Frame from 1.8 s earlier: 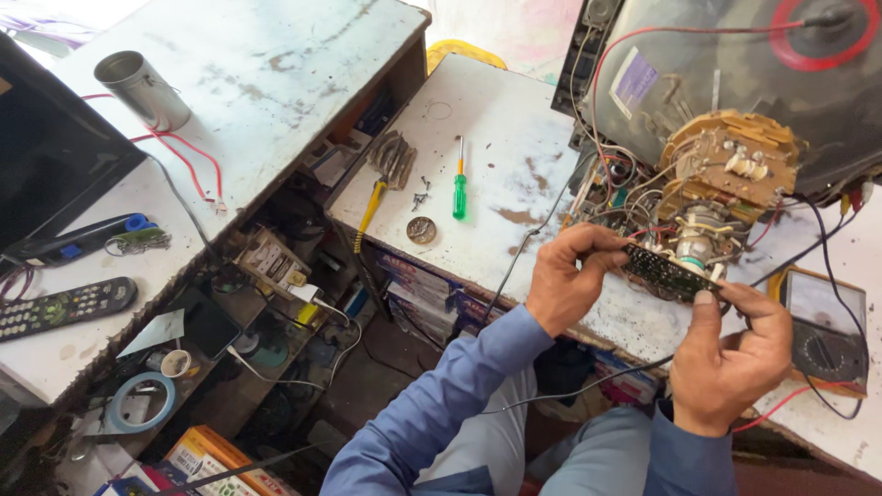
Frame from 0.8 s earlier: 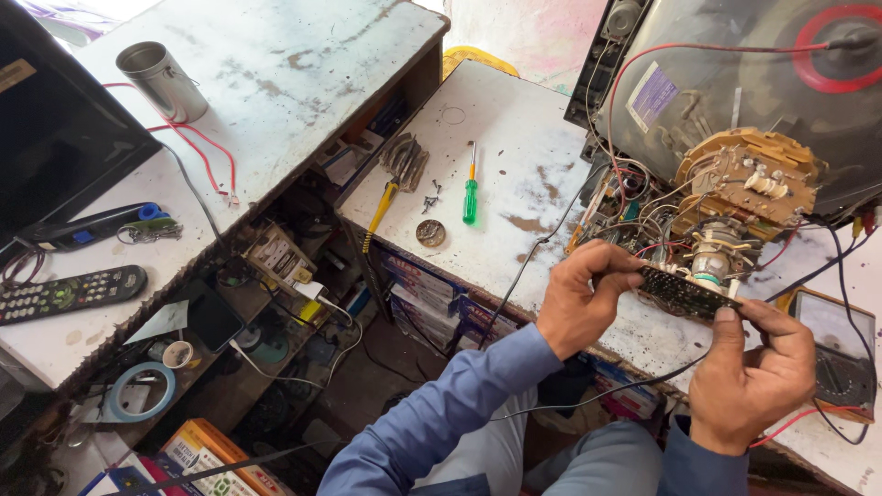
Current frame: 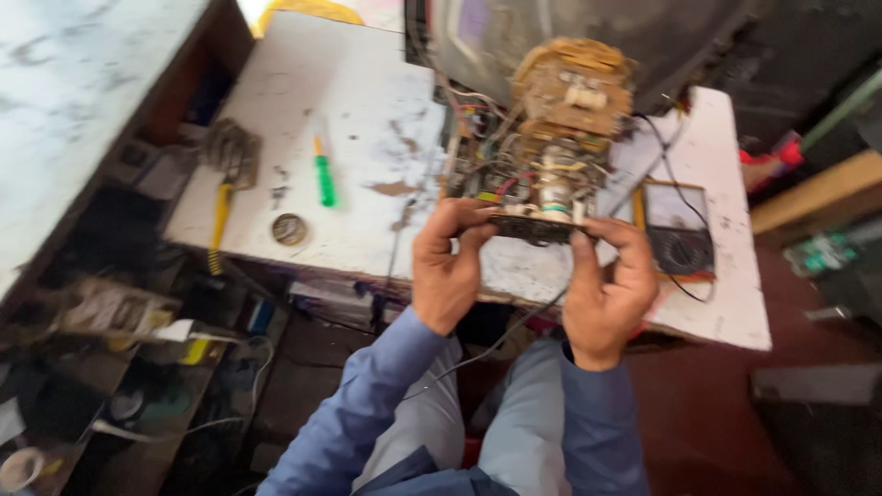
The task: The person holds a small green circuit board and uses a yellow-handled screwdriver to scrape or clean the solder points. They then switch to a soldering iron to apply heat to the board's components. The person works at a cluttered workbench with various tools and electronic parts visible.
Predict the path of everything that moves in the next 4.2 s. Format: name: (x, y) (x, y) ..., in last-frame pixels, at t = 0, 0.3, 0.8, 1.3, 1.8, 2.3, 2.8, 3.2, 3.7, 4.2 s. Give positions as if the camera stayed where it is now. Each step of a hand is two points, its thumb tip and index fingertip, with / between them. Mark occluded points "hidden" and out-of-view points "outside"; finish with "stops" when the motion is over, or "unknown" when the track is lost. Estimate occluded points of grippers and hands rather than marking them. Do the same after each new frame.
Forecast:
small green circuit board: (533, 227) (520, 235) (516, 275) (498, 262) stops
left hand: (485, 230)/(483, 224) (473, 226)/(475, 219) (485, 264)/(483, 255) (476, 238)/(476, 237) (470, 269)/(468, 221) (480, 280)/(470, 221) (474, 277)/(466, 224) (476, 278)/(464, 227) stops
right hand: (580, 239)/(590, 230) (565, 246)/(578, 238) (554, 285)/(564, 267) (526, 277)/(529, 272) (531, 262)/(534, 251) (533, 252)/(533, 242) (528, 259)/(532, 243) (498, 283)/(524, 233) (497, 280)/(524, 230) (502, 284)/(530, 236)

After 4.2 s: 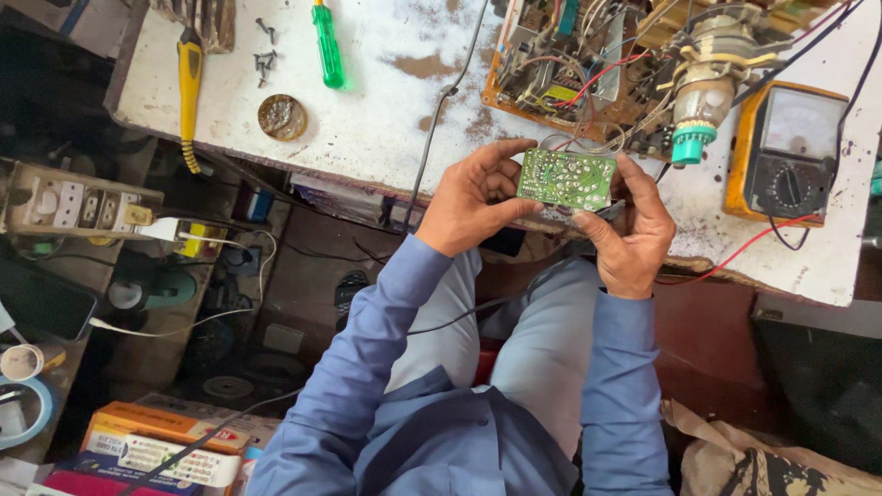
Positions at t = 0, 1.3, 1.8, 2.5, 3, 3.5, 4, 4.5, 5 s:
small green circuit board: (566, 180) (571, 183) (570, 182) (579, 175) (565, 219) stops
wooden drawer: hidden hidden hidden hidden hidden (461, 188) (431, 198) (444, 201) (444, 201)
left hand: (535, 209)/(532, 144) (538, 214)/(533, 151) (539, 215)/(534, 152) (534, 216)/(529, 137) (389, 275)/(381, 260) (455, 421)/(431, 420) (469, 423)/(452, 412) (456, 412)/(443, 403) (456, 411)/(444, 402)
right hand: (574, 216)/(622, 157) (577, 219)/(625, 163) (579, 219)/(625, 163) (578, 213)/(634, 157) (598, 266)/(642, 248) (454, 205)/(469, 184) (461, 233)/(454, 207) (529, 206)/(533, 191) (493, 194)/(501, 177)

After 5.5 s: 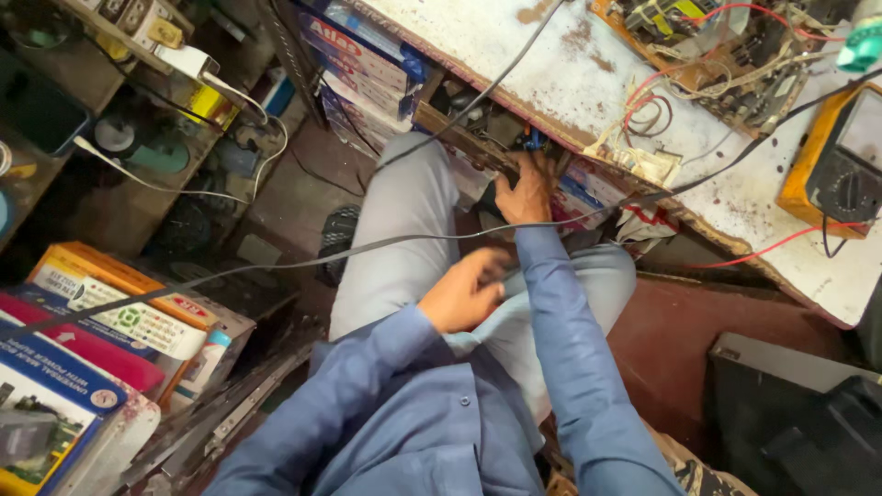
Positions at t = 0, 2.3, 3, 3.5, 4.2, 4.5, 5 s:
small round flux tin: outside outside outside (493, 135) (496, 151) stops
thin yellow screwdriver: hidden (662, 267) (734, 347) (602, 188) (523, 161) (528, 166) (519, 153)
wooden drawer: (482, 141) (516, 153) hidden hidden hidden hidden hidden
left hand: (502, 287)/(507, 254) (574, 402)/(587, 396) (442, 15)/outside (528, 146)/(490, 110) (506, 156)/(484, 118) stops
right hand: (497, 174)/(508, 153) (627, 252)/(621, 253) (739, 357)/(726, 350) (594, 195)/(603, 165) (517, 149)/(524, 135) (525, 156)/(532, 147) (517, 150)/(524, 136)

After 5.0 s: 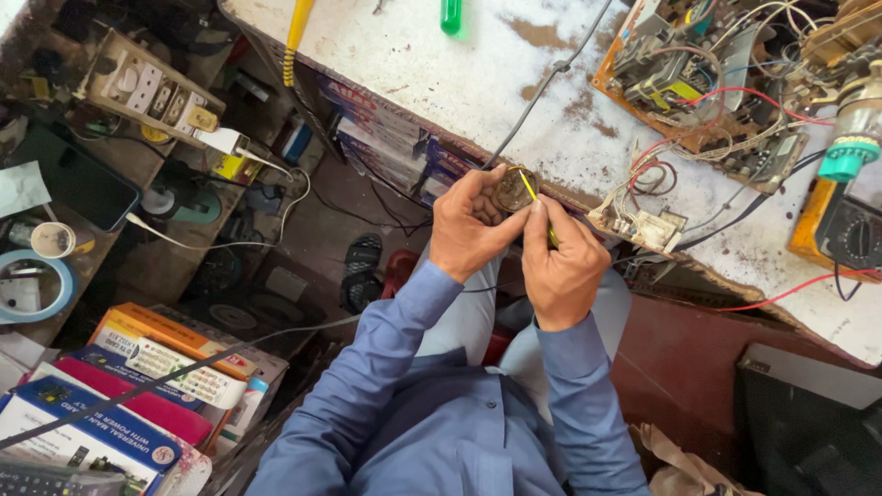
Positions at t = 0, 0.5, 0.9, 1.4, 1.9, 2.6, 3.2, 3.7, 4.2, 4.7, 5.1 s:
thin yellow screwdriver: (540, 209) (560, 230) (547, 217) (545, 220) (543, 218) (545, 218) (549, 220) (547, 219) (542, 217) (548, 225) (542, 219)
right hand: (539, 207)/(545, 194) (577, 227)/(548, 237) (554, 210)/(533, 231) (544, 216)/(551, 204) (540, 216)/(548, 203) (558, 214)/(533, 224) (552, 215)/(550, 212) (545, 218)/(552, 207) (539, 220)/(545, 209) (542, 228)/(553, 215) (545, 212)/(546, 210)

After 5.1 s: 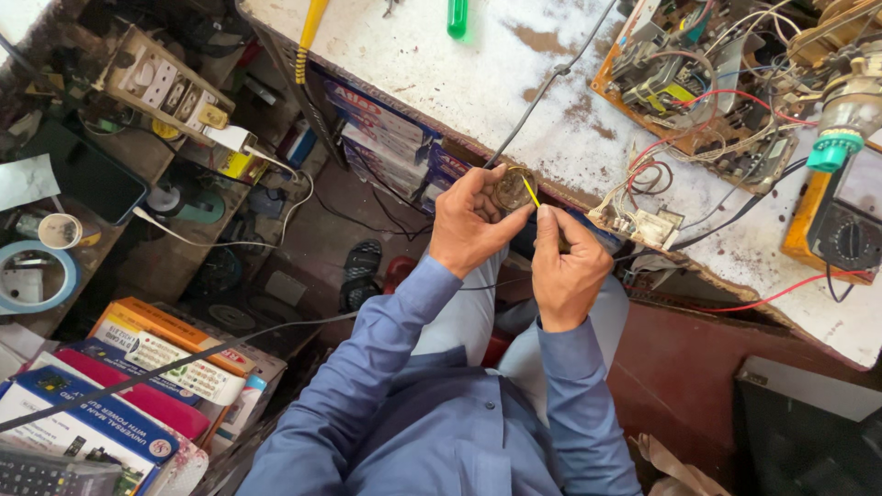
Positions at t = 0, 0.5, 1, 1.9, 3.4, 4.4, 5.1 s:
small green circuit board: (638, 225) (638, 225) (638, 225) (672, 229) (679, 179) (673, 183) (671, 185)
small round flux tin: (515, 189) (514, 186) (513, 187) (440, 89) stops
thin yellow screwdriver: (543, 215) (543, 210) (557, 222) (710, 284) (674, 241) (667, 215) (659, 223)
left hand: (529, 205)/(505, 177) (527, 205)/(504, 173) (527, 207)/(504, 174) (600, 253)/(616, 210) (633, 207)/(657, 148) (630, 211)/(648, 154) (624, 211)/(647, 156)
right hand: (547, 208)/(547, 206) (542, 208)/(549, 197) (555, 223)/(560, 212) (684, 264)/(699, 258) (668, 236)/(677, 225) (658, 210)/(671, 200) (649, 216)/(661, 207)

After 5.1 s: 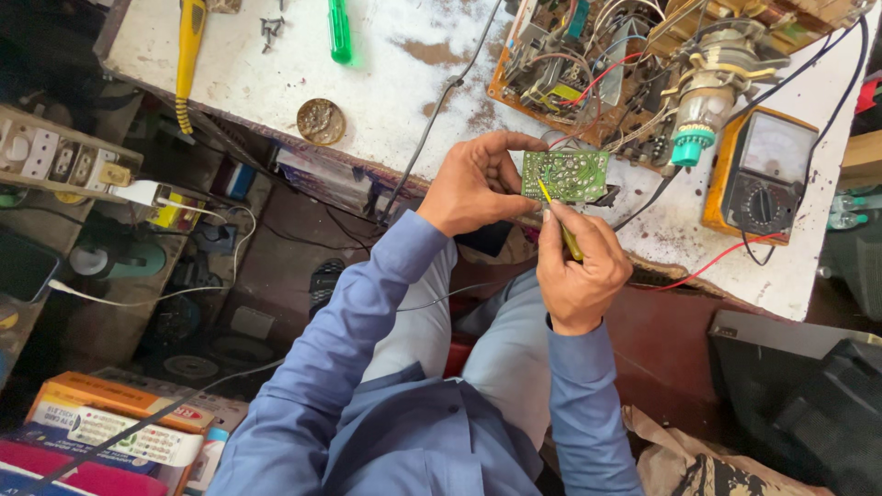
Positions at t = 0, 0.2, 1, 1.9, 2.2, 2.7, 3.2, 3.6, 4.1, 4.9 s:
right hand: (551, 212)/(557, 202) (552, 212)/(562, 202) (557, 220)/(567, 212) (555, 212)/(557, 202) (560, 212)/(562, 204) (549, 213)/(559, 202) (543, 213)/(552, 208) (542, 207)/(550, 202) (550, 198)/(558, 191) (562, 199)/(567, 189)

